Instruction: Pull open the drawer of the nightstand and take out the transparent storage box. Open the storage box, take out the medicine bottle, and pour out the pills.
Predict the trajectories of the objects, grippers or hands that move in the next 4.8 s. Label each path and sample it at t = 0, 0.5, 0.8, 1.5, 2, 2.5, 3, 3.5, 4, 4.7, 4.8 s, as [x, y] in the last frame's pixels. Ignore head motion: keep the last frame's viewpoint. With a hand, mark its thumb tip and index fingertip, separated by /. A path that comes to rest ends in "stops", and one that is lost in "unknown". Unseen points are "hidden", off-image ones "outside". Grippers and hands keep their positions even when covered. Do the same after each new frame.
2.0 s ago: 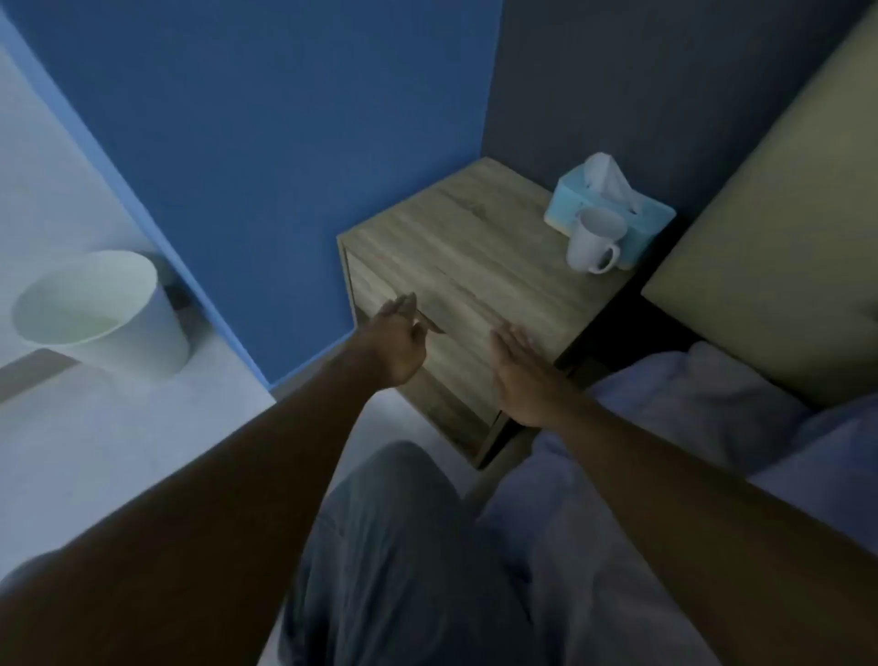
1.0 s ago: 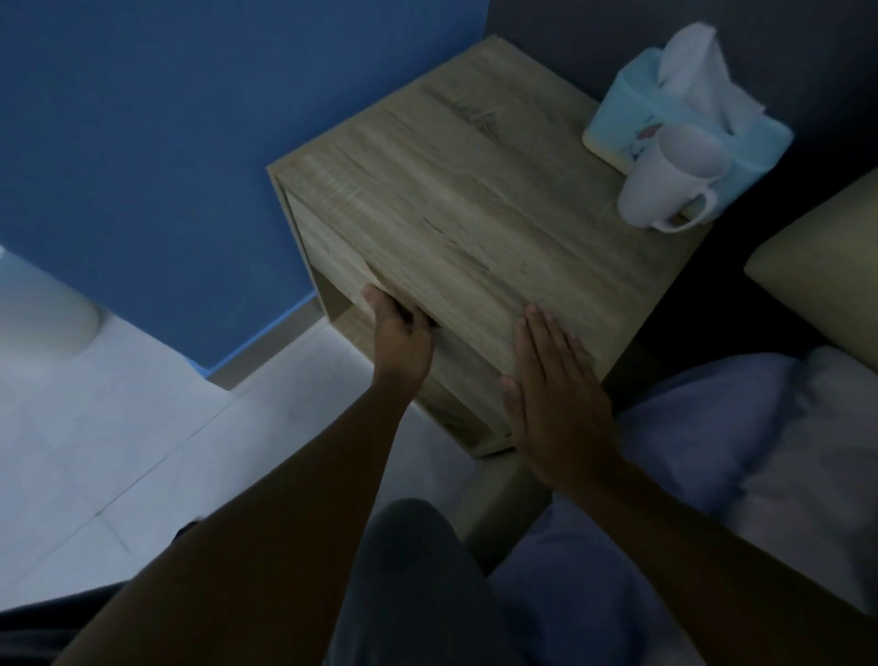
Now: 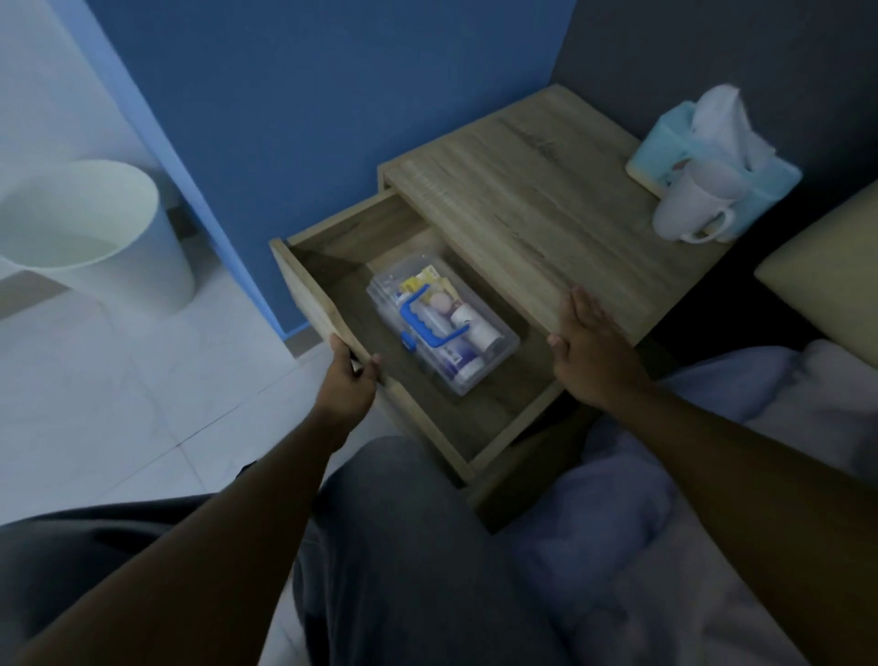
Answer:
wooden nightstand drawer: [405, 350] [424, 317] stops
transparent storage box with blue handle: [443, 324] [443, 324] [443, 324] [434, 324] [451, 208] [478, 156] [483, 147] [476, 141] [474, 144] [481, 138] [481, 142]
left hand: [379, 355]/[355, 332] [381, 337]/[318, 278] [395, 303]/[385, 255] [391, 286]/[381, 273] [385, 138]/[357, 135] [418, 105]/[404, 104] [419, 127]/[398, 90] [451, 151]/[437, 165] [434, 190]/[433, 167] [440, 191]/[437, 117] [436, 200]/[439, 128]
right hand: [557, 336]/[571, 293] [477, 374]/[485, 324] [463, 338]/[510, 310] [490, 337]/[524, 328] [527, 216]/[532, 233] [549, 140]/[564, 161] [550, 142]/[573, 150] [498, 168]/[540, 136] [489, 207]/[543, 135] [577, 86]/[572, 65] [607, 68]/[599, 67]

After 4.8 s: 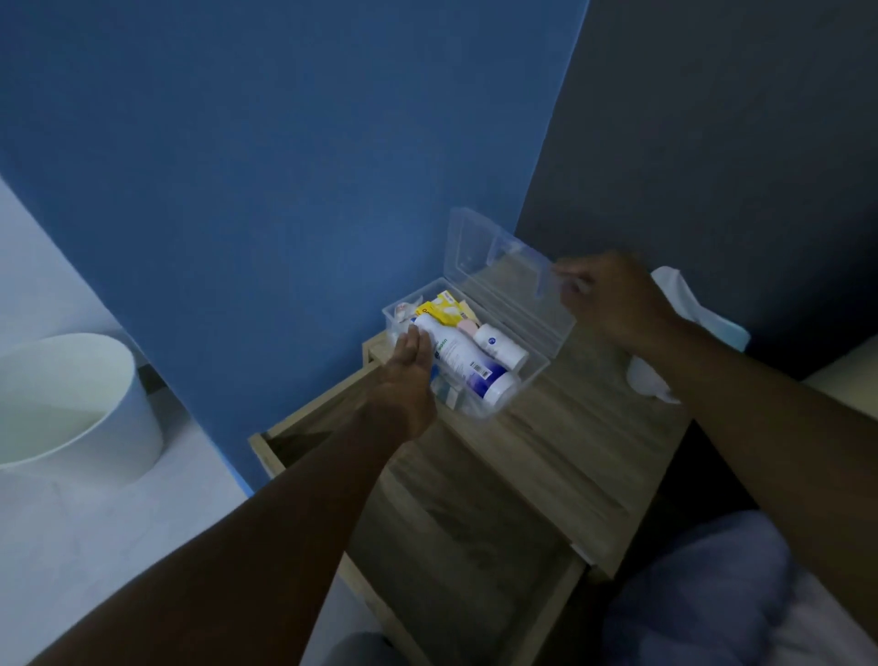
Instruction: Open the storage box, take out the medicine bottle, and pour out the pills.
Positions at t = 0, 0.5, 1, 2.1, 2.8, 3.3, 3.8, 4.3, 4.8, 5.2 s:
small clear pill bottle: hidden hidden hidden [480, 319] [570, 358] [596, 368] [583, 380] [575, 392] [572, 416] [570, 415]
round pink bottle cap: [466, 327] [466, 327] [466, 327] [480, 312] [589, 354] [619, 364] [600, 374] [631, 332] [621, 434] [619, 452]
left hand: [422, 393]/[421, 326] [417, 380]/[425, 328] [414, 383]/[426, 327] [417, 388]/[425, 327] [571, 349]/[607, 361] [593, 358]/[624, 371] [583, 369]/[608, 379] [578, 390]/[585, 372] [597, 423]/[585, 399] [588, 418]/[577, 404]
right hand: [571, 287]/[562, 281] [567, 320]/[610, 273] [529, 307]/[529, 263] [473, 331]/[473, 301] [590, 353]/[585, 330] [621, 369]/[610, 339] [606, 375]/[588, 344] [639, 340]/[621, 316] [617, 437]/[623, 442] [609, 455]/[618, 451]

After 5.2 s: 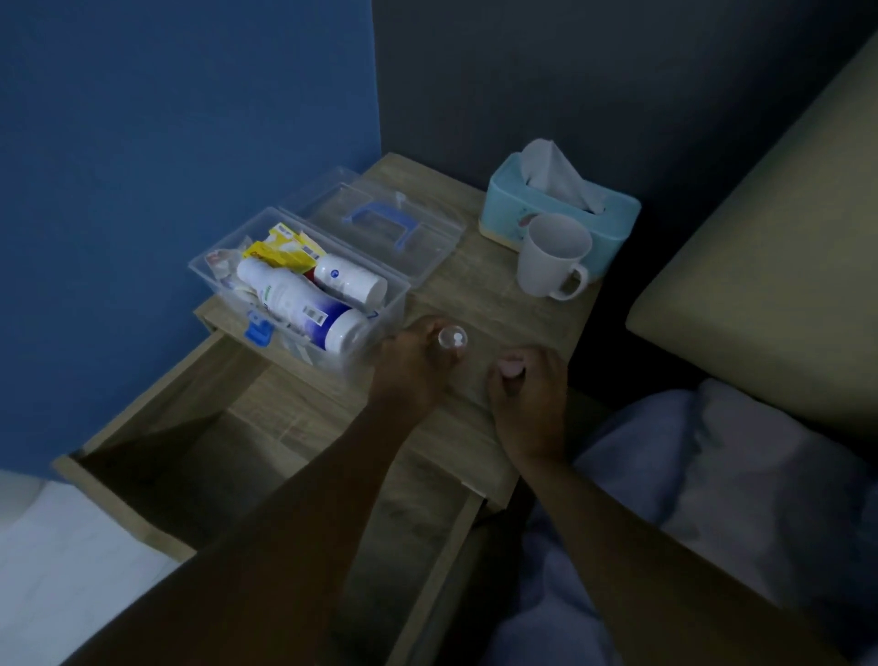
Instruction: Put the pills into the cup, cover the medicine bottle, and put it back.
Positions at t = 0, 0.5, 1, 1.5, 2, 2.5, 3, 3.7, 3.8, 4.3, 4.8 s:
transparent storage box with blue handle: [298, 294] [298, 294] [298, 294] [298, 294] [298, 294] [298, 294] [298, 294] [298, 294] [298, 294] [299, 289] [262, 289]
white mug: [553, 255] [553, 255] [553, 255] [553, 255] [544, 254] [510, 285] [512, 296] [521, 295] stops
left hand: [460, 341]/[452, 326] [474, 345]/[459, 321] [451, 365]/[439, 327] [436, 422]/[412, 370] [434, 423]/[409, 374] [434, 422]/[410, 370] [431, 422]/[409, 367] [341, 436]/[362, 389] [311, 425]/[330, 389] [270, 364]/[249, 301] [259, 386]/[230, 320]
right hand: [496, 374]/[504, 367] [491, 373]/[509, 343] [494, 373]/[511, 344] [534, 345]/[534, 321] [518, 242]/[574, 229] [487, 287]/[535, 246] [486, 303]/[529, 262] [420, 287]/[444, 257] [391, 289]/[407, 283] [426, 179]/[414, 218] [308, 302]/[327, 277]

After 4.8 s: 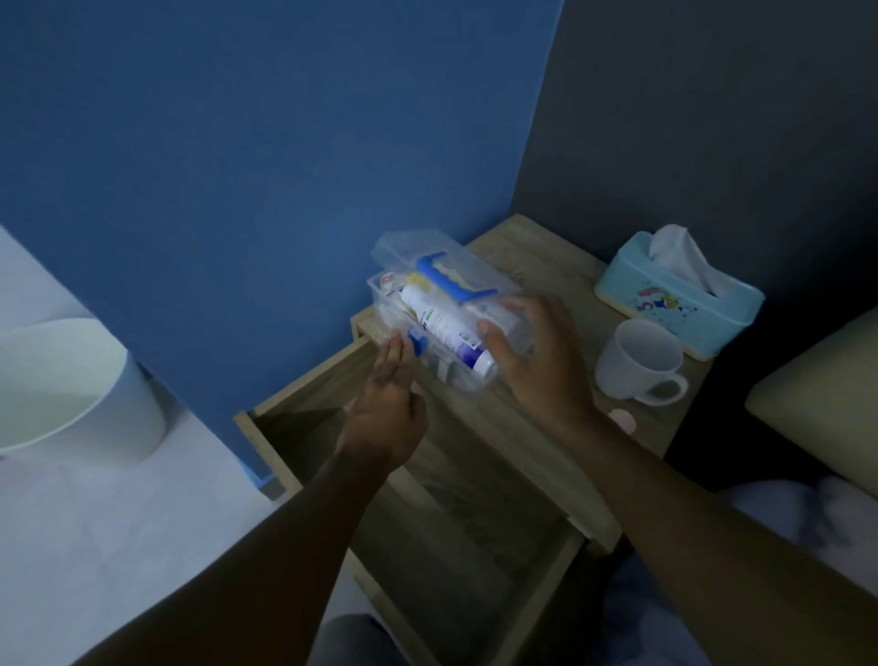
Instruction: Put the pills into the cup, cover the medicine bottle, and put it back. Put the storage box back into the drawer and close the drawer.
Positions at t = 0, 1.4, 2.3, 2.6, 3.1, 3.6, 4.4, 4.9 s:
transparent storage box with blue handle: [447, 310] [451, 310] [449, 312] [454, 315] [442, 350] [414, 459] [423, 479] [424, 481]
left hand: [413, 389]/[403, 330] [411, 333]/[401, 312] [393, 305]/[357, 273] [410, 267]/[371, 262] [392, 314]/[370, 310] [353, 403]/[323, 404] [373, 442]/[368, 447] [374, 457]/[369, 443]
right hand: [485, 328]/[498, 310] [468, 356]/[461, 326] [493, 334]/[485, 304] [517, 315]/[526, 313] [512, 354]/[533, 346] [501, 486]/[521, 457] [481, 502]/[497, 485] [485, 509]/[489, 492]

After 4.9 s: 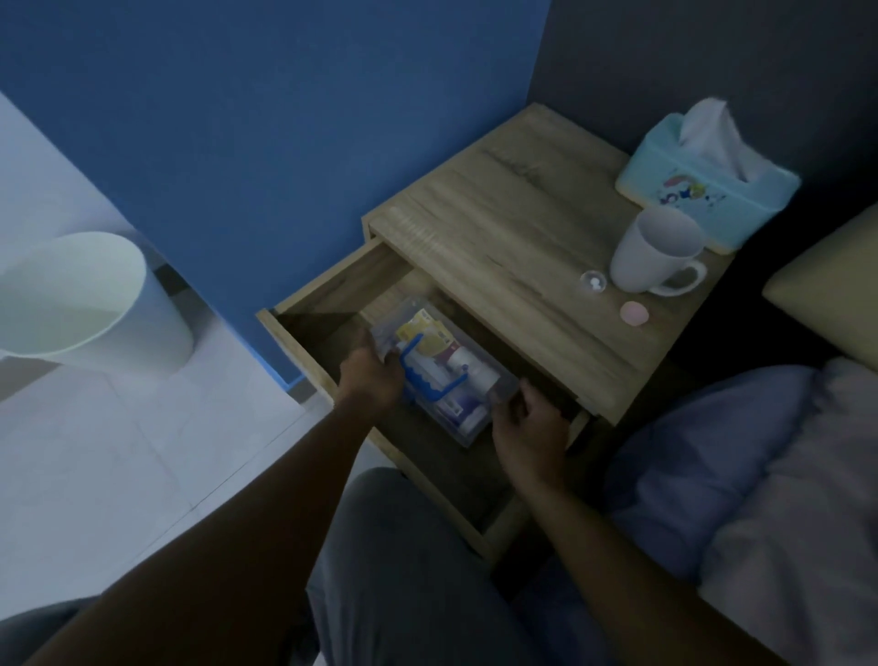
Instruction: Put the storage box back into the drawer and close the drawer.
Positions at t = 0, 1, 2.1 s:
wooden nightstand drawer: [412, 398] [417, 387] [462, 337]
left hand: [393, 348]/[387, 337] [382, 403]/[349, 363] [474, 324]/[421, 285]
right hand: [498, 391]/[502, 376] [578, 403]/[581, 371] [574, 400]/[584, 366]

